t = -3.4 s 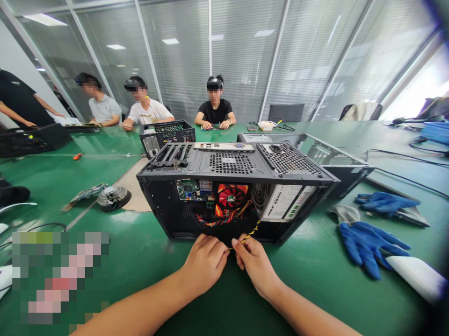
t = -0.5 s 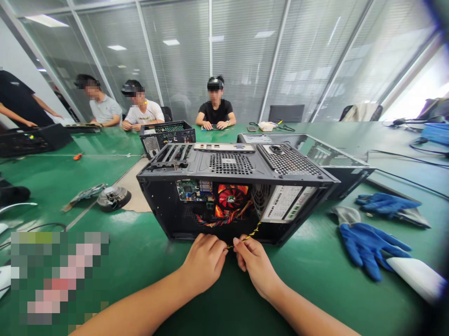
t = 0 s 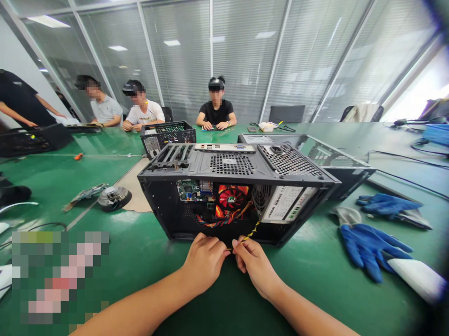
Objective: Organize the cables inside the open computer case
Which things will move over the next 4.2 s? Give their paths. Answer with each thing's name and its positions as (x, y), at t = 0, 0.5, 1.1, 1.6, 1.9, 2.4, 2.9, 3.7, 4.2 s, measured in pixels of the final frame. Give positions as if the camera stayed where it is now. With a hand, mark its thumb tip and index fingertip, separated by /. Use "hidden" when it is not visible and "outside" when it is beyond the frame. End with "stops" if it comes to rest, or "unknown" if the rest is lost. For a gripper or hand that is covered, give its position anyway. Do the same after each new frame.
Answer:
left hand: (227, 248)/(223, 257) (227, 249)/(224, 256) (228, 251)/(224, 258) (227, 251)/(224, 255) (228, 250)/(230, 253) (228, 249)/(230, 249) (228, 248)/(228, 252) (227, 252)/(228, 256) (225, 247)/(226, 251)

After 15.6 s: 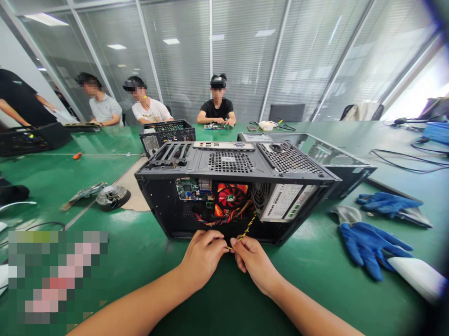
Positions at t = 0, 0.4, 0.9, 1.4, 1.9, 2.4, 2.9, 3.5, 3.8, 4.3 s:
left hand: (227, 245)/(227, 247) (226, 247)/(227, 250) (226, 249)/(223, 254) (226, 251)/(224, 257) (226, 250)/(223, 257) (226, 252)/(224, 258) stops

